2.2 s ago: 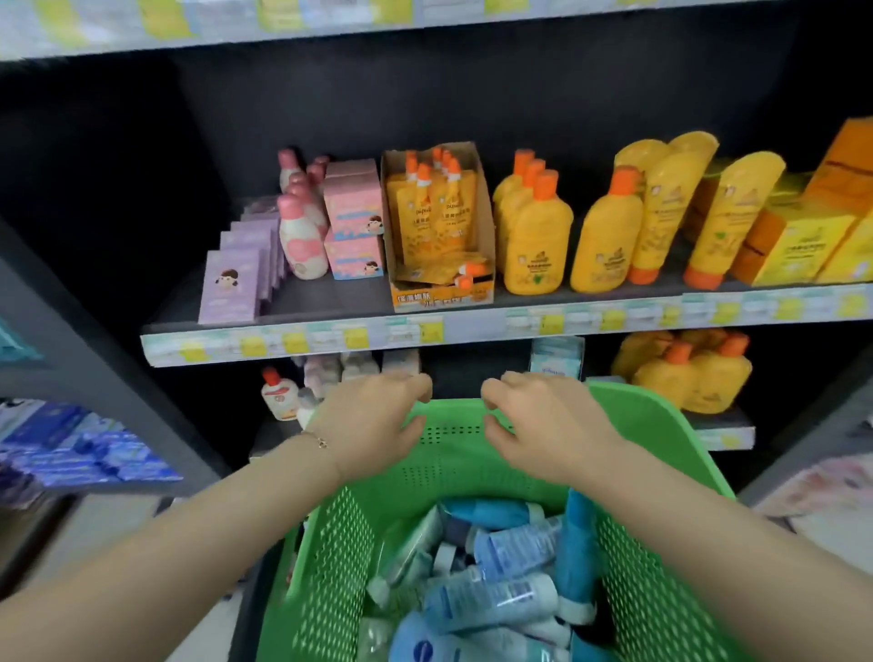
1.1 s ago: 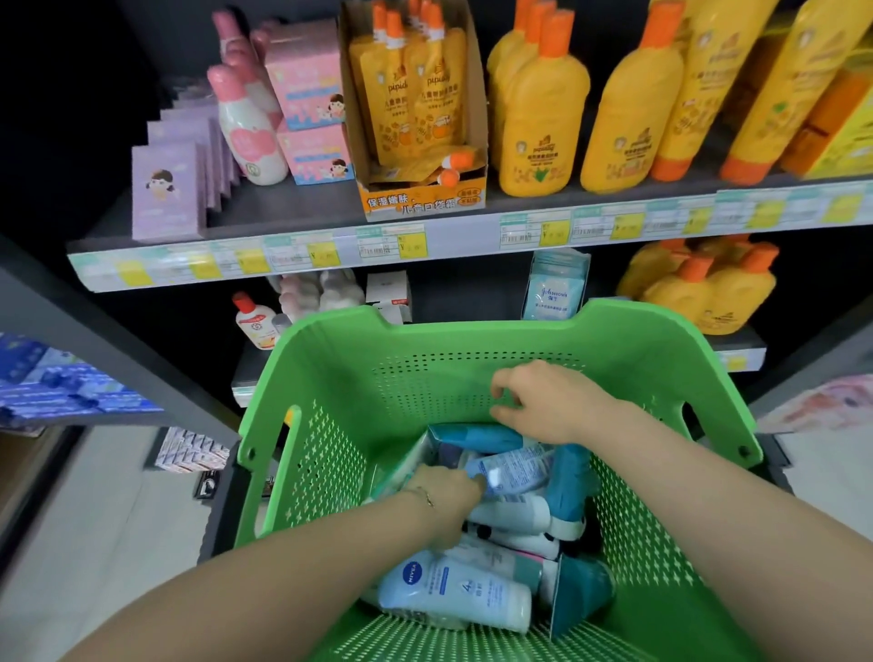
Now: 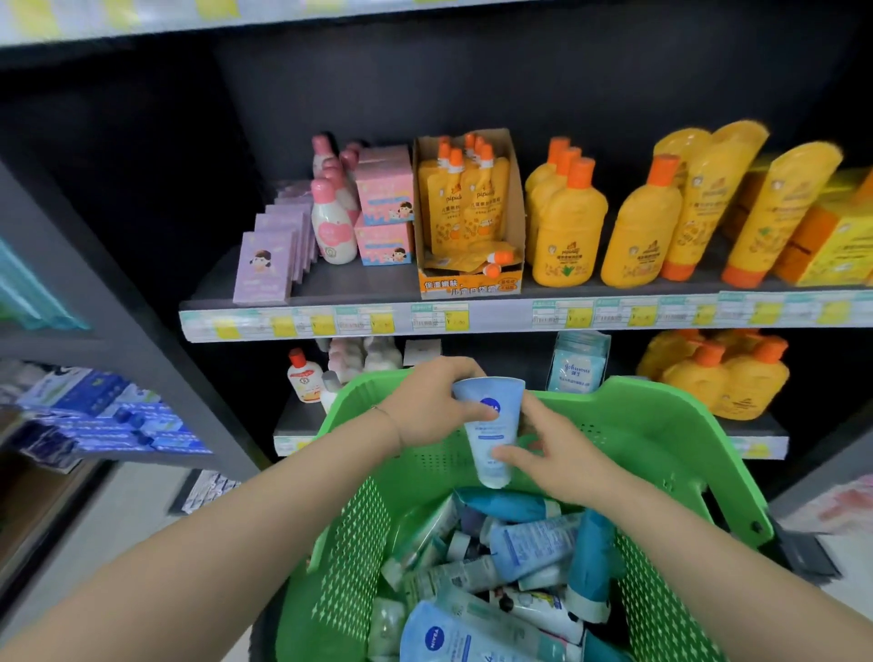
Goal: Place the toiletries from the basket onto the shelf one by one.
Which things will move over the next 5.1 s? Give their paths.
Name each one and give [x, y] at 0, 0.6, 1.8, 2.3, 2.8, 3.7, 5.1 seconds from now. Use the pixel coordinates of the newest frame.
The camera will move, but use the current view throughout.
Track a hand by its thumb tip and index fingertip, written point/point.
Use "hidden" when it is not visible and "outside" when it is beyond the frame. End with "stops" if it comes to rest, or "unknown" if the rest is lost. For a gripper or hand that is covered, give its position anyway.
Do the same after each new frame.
light blue Nivea tube: [491, 429] [478, 275] outside outside outside outside outside
left hand: [495, 408]/[483, 392] [493, 326]/[477, 258] outside outside outside outside outside
right hand: [493, 446]/[486, 395] [476, 301]/[478, 248] outside outside outside outside outside

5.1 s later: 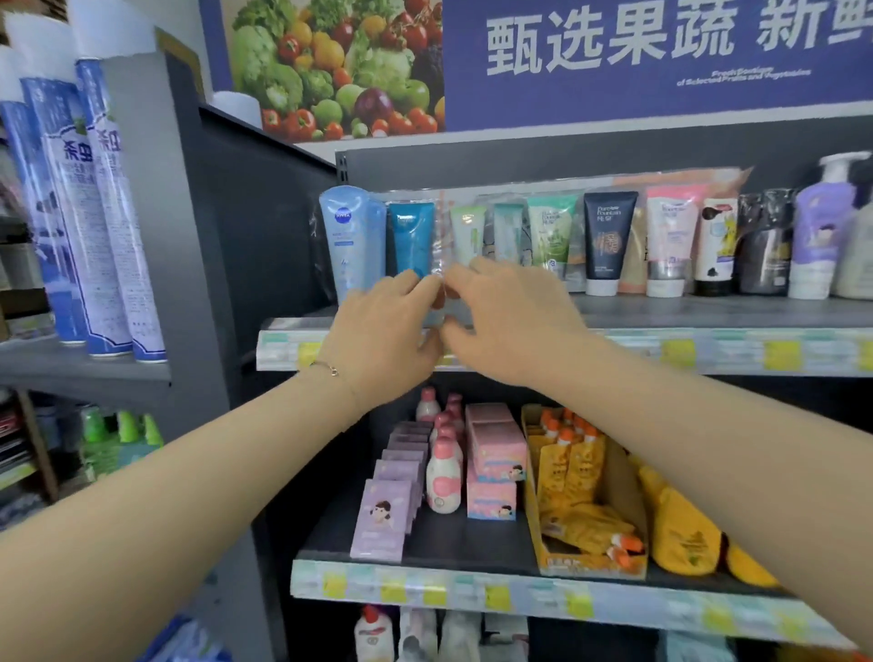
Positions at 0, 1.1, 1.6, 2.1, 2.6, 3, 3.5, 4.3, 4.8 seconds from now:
white and teal tube: hidden outside outside outside outside outside outside [648, 633] [636, 473]
left hand: [435, 331]/[429, 305] outside/[608, 654] outside outside outside outside outside [614, 637]/[599, 591] [604, 475]/[597, 447]
right hand: [436, 301]/[441, 279] outside outside outside outside outside outside [625, 617]/[617, 586] [614, 463]/[611, 443]

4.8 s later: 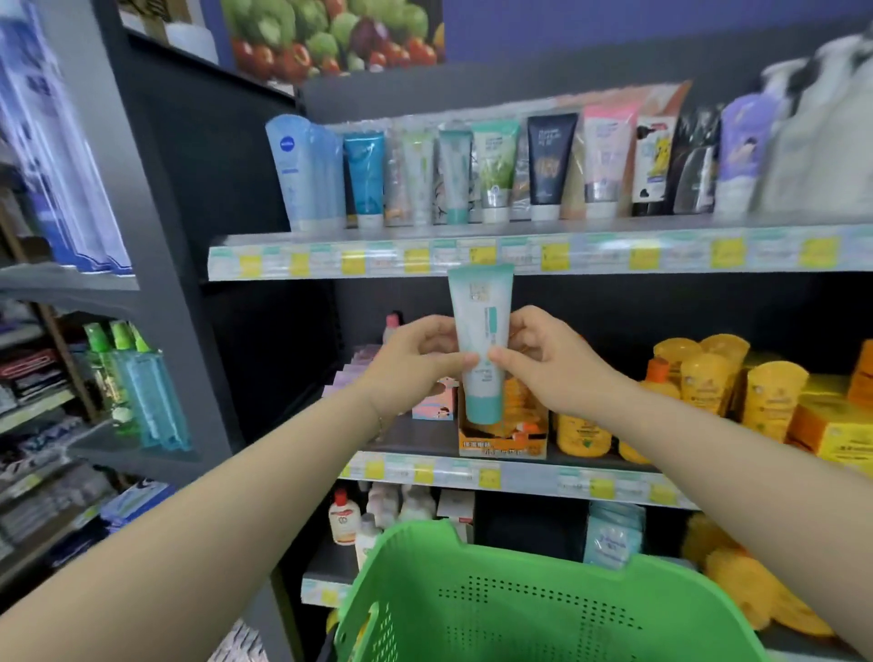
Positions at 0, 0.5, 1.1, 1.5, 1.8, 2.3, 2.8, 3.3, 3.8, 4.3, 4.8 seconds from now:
white and teal tube: [482, 343] [471, 255] [456, 151] [437, 123] [442, 136] [451, 172] stops
left hand: [475, 354]/[476, 333] [464, 273]/[454, 250] [449, 164]/[443, 146] [435, 133]/[428, 121] [442, 149]/[435, 131] [454, 182]/[442, 167] [455, 185]/[444, 171] [446, 181]/[430, 165] [414, 180]/[417, 175] [439, 244]/[435, 225] [476, 403]/[470, 384]
right hand: [487, 346]/[491, 332] [474, 261]/[479, 246] [462, 153]/[469, 146] [446, 122]/[463, 113] [463, 136]/[454, 139] [471, 176]/[464, 176] [461, 184]/[464, 171] [463, 172]/[466, 170] [415, 159]/[411, 162] [432, 225]/[436, 227] [481, 381]/[481, 378]

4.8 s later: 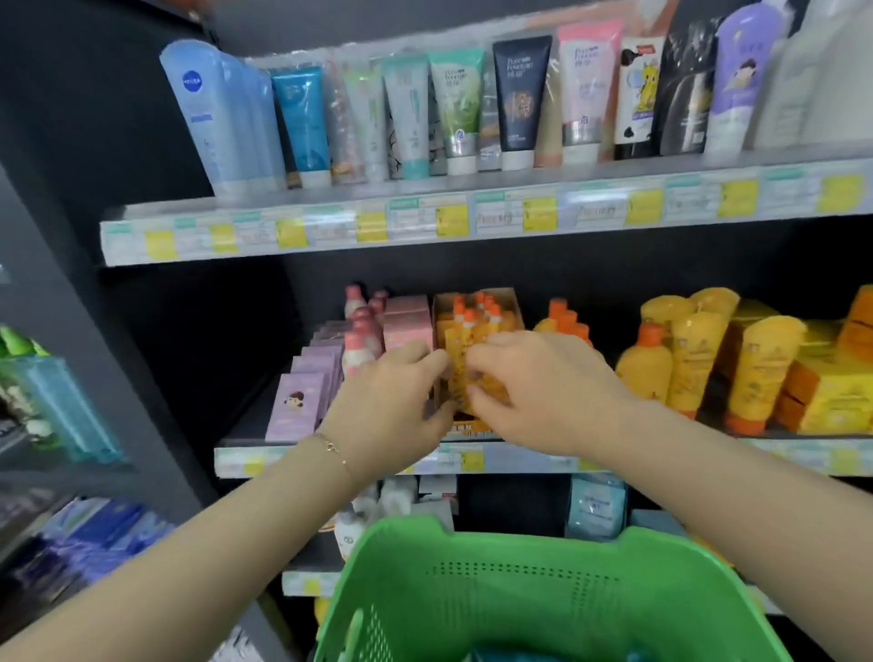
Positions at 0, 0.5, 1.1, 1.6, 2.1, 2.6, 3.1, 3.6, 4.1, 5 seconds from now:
light blue Nivea tube: hidden outside outside outside outside outside [500, 623] [503, 496] [490, 383] [407, 191]
left hand: [455, 395]/[447, 372] [493, 531]/[486, 506] [504, 650]/[502, 633] outside outside outside [490, 583]/[511, 568] [480, 517]/[474, 474] [488, 419]/[480, 388] [415, 238]/[393, 217]
right hand: [460, 374]/[460, 368] [488, 523]/[489, 514] [529, 631]/[532, 627] [517, 655]/[516, 637] [519, 658]/[518, 643] outside/[522, 649] [496, 646]/[497, 596] [500, 515]/[494, 473] [490, 412]/[482, 370] [416, 227]/[425, 196]

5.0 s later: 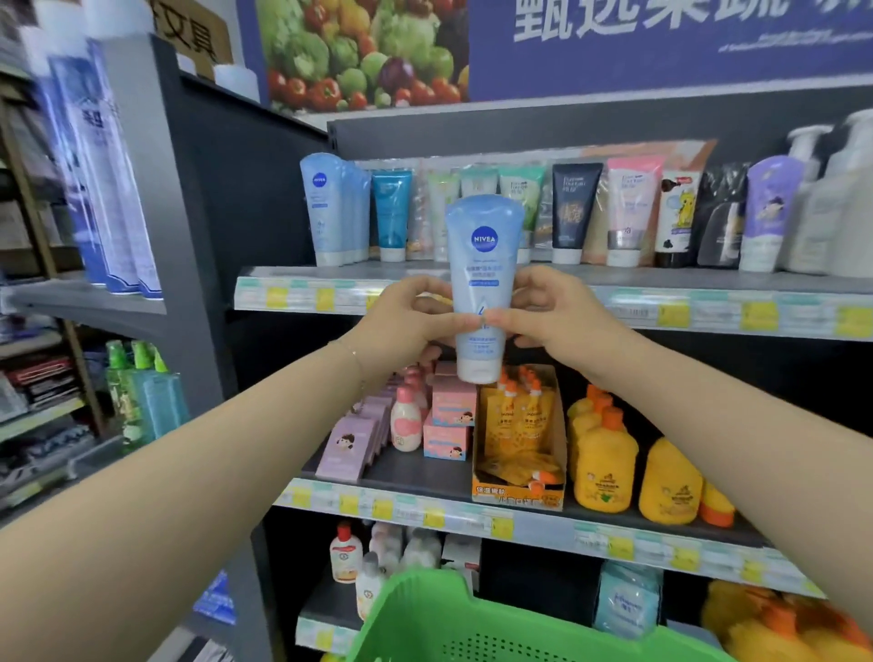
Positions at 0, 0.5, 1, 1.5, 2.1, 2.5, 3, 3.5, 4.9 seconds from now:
light blue Nivea tube: [482, 285] [360, 203] [303, 179] [311, 204] stops
left hand: [480, 318]/[464, 299] [358, 232]/[354, 221] [302, 196]/[306, 187] [312, 219]/[312, 208] [309, 222]/[300, 214] [308, 217]/[297, 205] [333, 251]/[329, 249] [421, 320]/[418, 311] outside/[517, 650]
right hand: [482, 309]/[490, 286] [362, 228]/[386, 212] [306, 197]/[323, 187] [311, 219]/[323, 205] [314, 225]/[331, 211] [328, 216]/[335, 210] [354, 247]/[360, 240] [434, 295]/[439, 289] outside

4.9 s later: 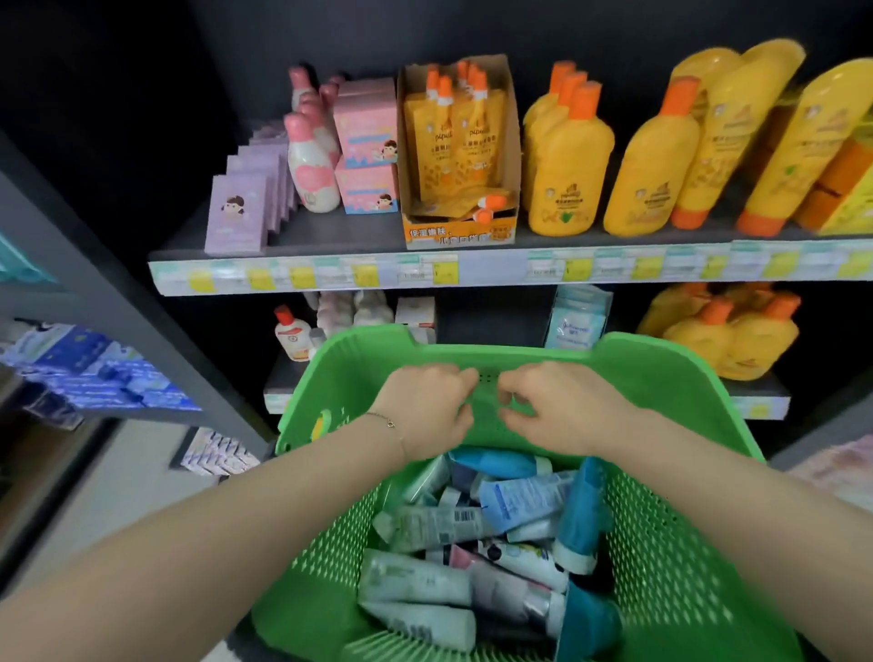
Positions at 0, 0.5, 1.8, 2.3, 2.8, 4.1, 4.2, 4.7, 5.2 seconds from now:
light blue Nivea tube: [525, 500] [525, 501] [476, 406] [459, 250] [330, 1] hidden hidden outside outside
left hand: [473, 394]/[468, 383] [488, 499]/[482, 481] [456, 368]/[455, 376] [440, 306]/[426, 265] [386, 147]/[358, 48] outside outside outside outside
right hand: [496, 402]/[498, 395] [498, 437]/[497, 418] [480, 418]/[481, 403] [478, 257]/[457, 244] [391, 95]/[395, 6] outside outside outside outside

